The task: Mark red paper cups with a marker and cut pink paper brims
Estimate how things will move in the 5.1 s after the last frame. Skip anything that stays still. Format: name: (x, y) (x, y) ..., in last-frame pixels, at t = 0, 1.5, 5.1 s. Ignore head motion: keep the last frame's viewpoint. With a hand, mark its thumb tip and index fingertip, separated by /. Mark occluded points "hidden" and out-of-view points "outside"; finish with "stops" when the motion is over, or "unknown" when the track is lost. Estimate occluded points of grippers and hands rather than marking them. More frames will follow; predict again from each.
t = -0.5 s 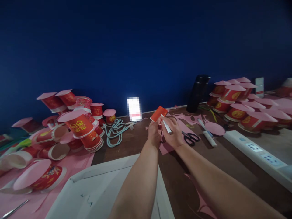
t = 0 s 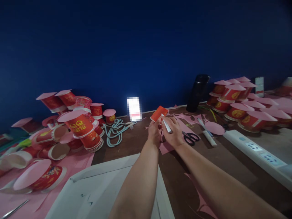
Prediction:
red paper cup: (158, 114) (159, 114) (164, 117)

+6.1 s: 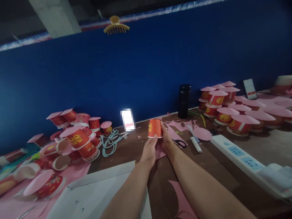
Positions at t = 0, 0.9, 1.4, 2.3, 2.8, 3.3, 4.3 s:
red paper cup: (155, 128) (152, 134) (153, 132) (153, 132) (152, 135) (149, 135) (149, 136)
left hand: (158, 136)/(158, 132) (148, 140)/(149, 140) (155, 141)/(155, 142) (151, 141)/(151, 140) (146, 140)/(147, 142) (155, 143)/(153, 138) (152, 144)/(151, 139)
right hand: (161, 121)/(153, 125) (156, 126)/(151, 129) (159, 125)/(154, 126) (156, 126)/(154, 127) (159, 125)/(152, 128) (154, 128)/(153, 127) (153, 129)/(153, 127)

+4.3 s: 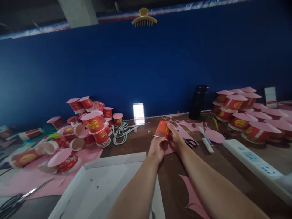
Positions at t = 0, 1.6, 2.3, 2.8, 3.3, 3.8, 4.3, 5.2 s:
red paper cup: (162, 130) (154, 129) (162, 131) (161, 133) (159, 134) (152, 131) stops
white marker: hidden (168, 130) (169, 124) (174, 129) (173, 129) (171, 128) (166, 133) (166, 132)
left hand: (166, 138)/(165, 134) (153, 134)/(151, 134) (156, 135)/(156, 134) (169, 137)/(166, 132) (156, 130)/(161, 130) (142, 129)/(152, 128) (142, 129)/(151, 128) (148, 130)/(151, 129)

